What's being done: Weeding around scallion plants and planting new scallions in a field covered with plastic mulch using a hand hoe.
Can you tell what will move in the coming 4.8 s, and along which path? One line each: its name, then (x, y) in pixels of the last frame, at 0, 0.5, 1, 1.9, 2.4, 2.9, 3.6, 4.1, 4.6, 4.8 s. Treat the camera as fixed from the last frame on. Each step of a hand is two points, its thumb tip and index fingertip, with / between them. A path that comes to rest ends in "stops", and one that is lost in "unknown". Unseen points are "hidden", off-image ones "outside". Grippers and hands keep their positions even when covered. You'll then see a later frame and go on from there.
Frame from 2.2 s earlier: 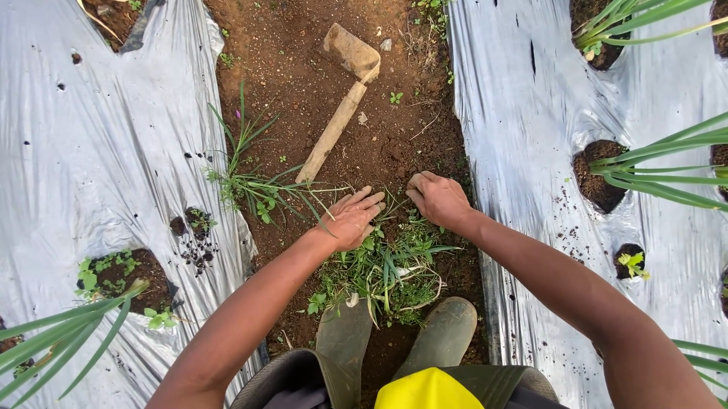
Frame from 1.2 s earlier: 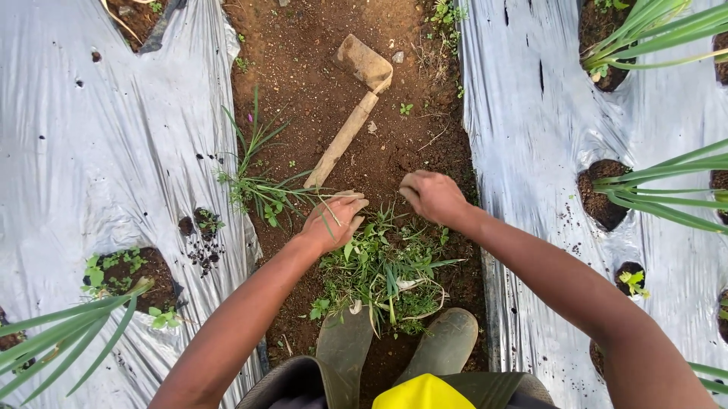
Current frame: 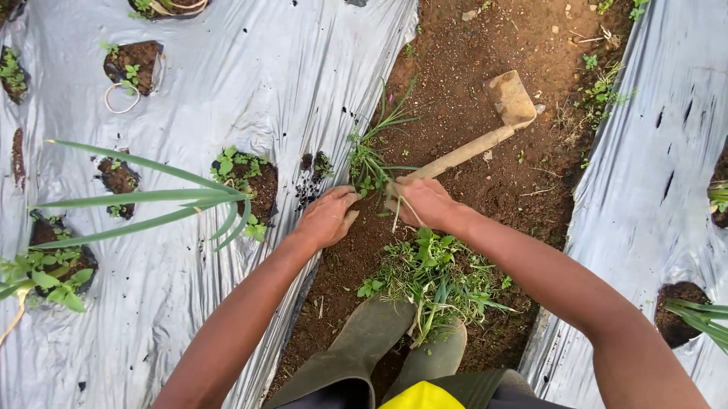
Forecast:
long-bladed grass clump: (370, 153) (372, 144) (369, 158) (373, 188) (409, 262) (403, 247) stops
small green seedling: (370, 184) (370, 184) (370, 184) (370, 184) (370, 184) (370, 184) (368, 185) (376, 217) hidden hidden
left hand: (355, 212)/(359, 200) (341, 220)/(346, 210) (345, 206)/(349, 195) (344, 187)/(351, 161) (341, 200)/(352, 165) (345, 209)/(350, 173) stops
right hand: (397, 195)/(403, 191) (351, 157)/(362, 141) (354, 154)/(367, 157) (361, 160)/(368, 173) (389, 246)/(401, 250) (384, 192)/(385, 174) (368, 195)/(370, 181) (368, 200)/(380, 204) (388, 155)/(388, 156) (385, 146)/(386, 135)

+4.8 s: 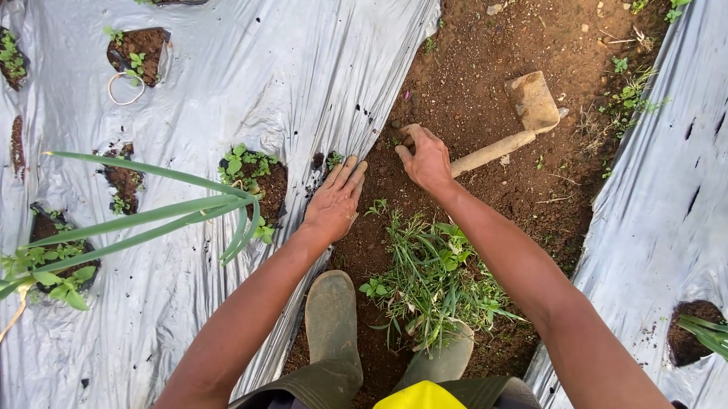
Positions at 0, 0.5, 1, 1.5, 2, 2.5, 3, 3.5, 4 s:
tiny weed tuft: (334, 160) (334, 160) (334, 160) (334, 160) (334, 160) (334, 160) (334, 160) (338, 164) (363, 195)
left hand: (357, 212)/(363, 176) (357, 212)/(363, 175) (355, 210)/(362, 176) (354, 211)/(362, 176) (356, 215)/(363, 177) (352, 219)/(361, 183) (344, 222)/(350, 196) (336, 222)/(344, 193) (337, 226)/(342, 195)
right hand: (400, 149)/(402, 137) (388, 152)/(389, 142) (379, 206)/(389, 207) (419, 157)/(423, 155) (453, 177)/(454, 175) (427, 176)/(433, 173) (343, 176)/(342, 162) (339, 168)/(341, 167) (357, 200)/(361, 202)

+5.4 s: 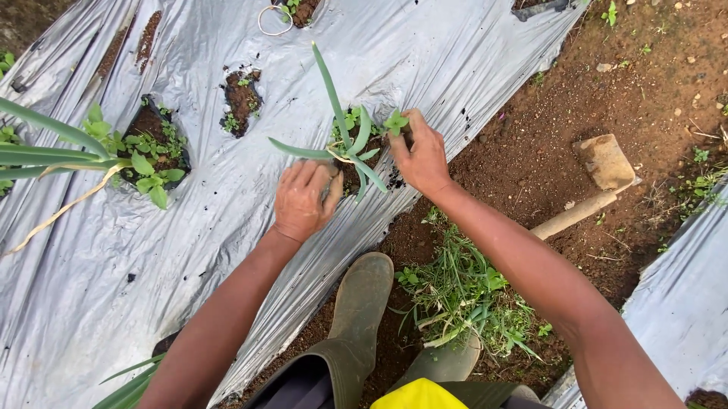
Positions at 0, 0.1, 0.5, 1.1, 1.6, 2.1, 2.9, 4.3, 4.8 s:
small bunch of leafy weed sprigs: (395, 122) (376, 120) (378, 154) (364, 121) (370, 143) (389, 148) (373, 134) (406, 228) (406, 228)
withered scallion leaf: (339, 156) (339, 156) (339, 156) (339, 156) (339, 156) (339, 156) (339, 156) (341, 150) (316, 127)
left hand: (338, 178)/(336, 176) (325, 161)/(322, 136) (333, 152)/(336, 132) (334, 154)/(338, 134) (337, 151)/(339, 150) (336, 152)/(332, 151) (342, 184)/(336, 184) (338, 148)/(341, 142) (324, 144)/(327, 148)
right hand: (392, 137)/(391, 127) (378, 135)/(380, 116) (371, 160)/(372, 154) (364, 129)/(364, 124) (362, 155)/(366, 135) (381, 159)/(377, 134) (372, 145)/(374, 134) (354, 131)/(350, 142) (409, 132)/(404, 141)

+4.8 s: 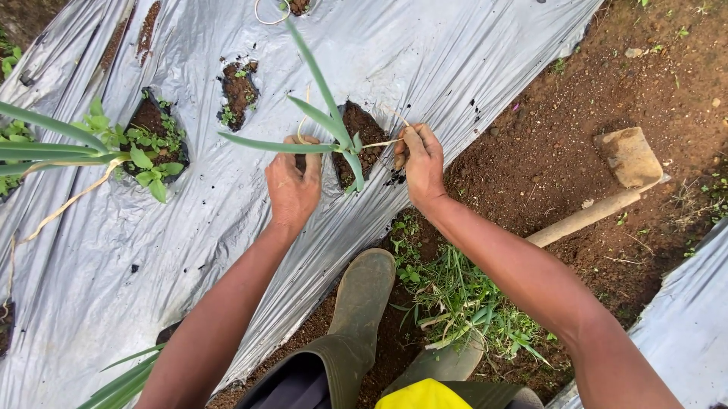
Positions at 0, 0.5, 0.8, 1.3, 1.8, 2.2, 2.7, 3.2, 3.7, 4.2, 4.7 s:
withered scallion leaf: (303, 127) (377, 234) (385, 264) (309, 281) stops
left hand: (316, 144)/(320, 147) (362, 242)/(364, 238) (369, 247)/(362, 235) (341, 182)/(334, 180) (348, 160)/(347, 149) (348, 164)/(345, 153) (344, 163)/(344, 146) (340, 163)/(336, 150) (340, 165)/(341, 150) (338, 166)/(340, 147) (285, 186)/(281, 177)
right hand: (409, 129)/(404, 139) (366, 190)/(371, 196) (348, 196)/(349, 191) (353, 195)/(349, 189) (384, 245)/(393, 250) (383, 210)/(385, 211) (354, 174)/(360, 170) (354, 165)/(358, 167) (392, 233)/(395, 229) (395, 248)/(407, 243) (296, 230)/(299, 228)

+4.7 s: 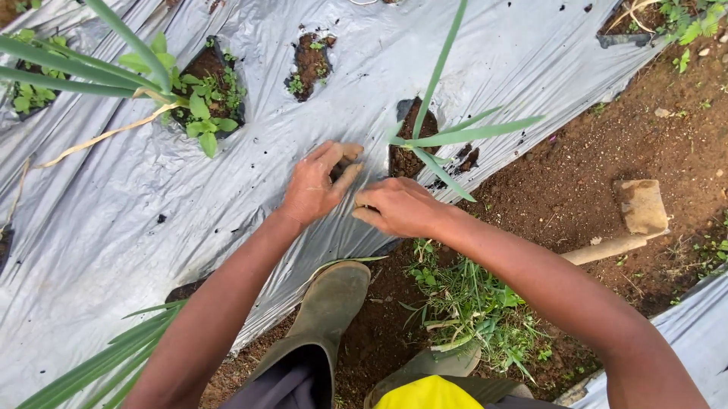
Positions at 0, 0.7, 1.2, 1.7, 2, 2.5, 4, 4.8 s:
bunch of broadleaf weeds with scallion leaves: (182, 89) (182, 89) (182, 89) (182, 89) (184, 72) (221, 45) (218, 119) (232, 67)
left hand: (359, 165)/(358, 155) (207, 129)/(193, 127) (174, 118)/(179, 137) (160, 120)/(154, 121) (171, 120)/(154, 109) (184, 120)/(166, 105) (207, 157)/(199, 143) (181, 123)/(171, 105)
right hand: (354, 209)/(353, 208) (229, 96)/(229, 88) (204, 97)/(206, 90) (194, 71)/(196, 62) (177, 85)/(173, 73) (190, 51)/(225, 76) (199, 100)/(195, 91) (203, 81)/(228, 77)

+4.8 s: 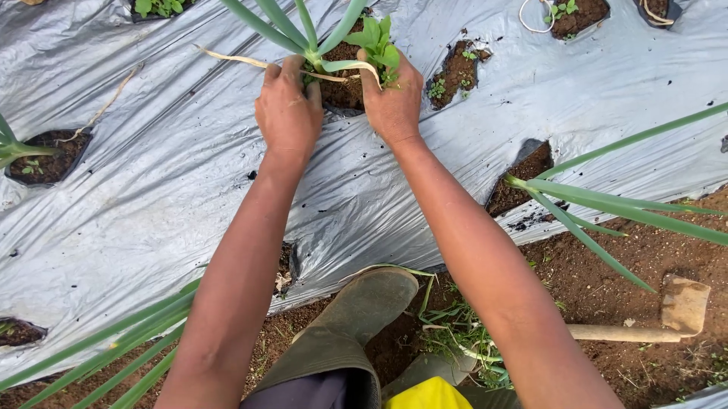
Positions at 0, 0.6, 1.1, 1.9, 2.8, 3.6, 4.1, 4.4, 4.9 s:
bunch of broadleaf weeds with scallion leaves: (379, 48) (354, 76) (381, 59) (367, 75) (447, 88) (486, 69) (468, 54) (481, 97) (542, 276)
left hand: (306, 88)/(303, 66) (349, 114)/(342, 100) (347, 109)/(341, 105) (333, 101)/(329, 94) (417, 119)/(425, 91) (418, 118)/(433, 99) (418, 118)/(435, 98) (421, 122)/(440, 104) (491, 207)/(495, 207)
right hand: (360, 58)/(372, 57) (325, 87)/(333, 58) (364, 54)/(381, 36) (340, 81)/(357, 75) (448, 97)/(450, 89) (476, 98)/(490, 79) (476, 79)/(488, 56) (470, 103)/(483, 84) (564, 298)/(548, 261)

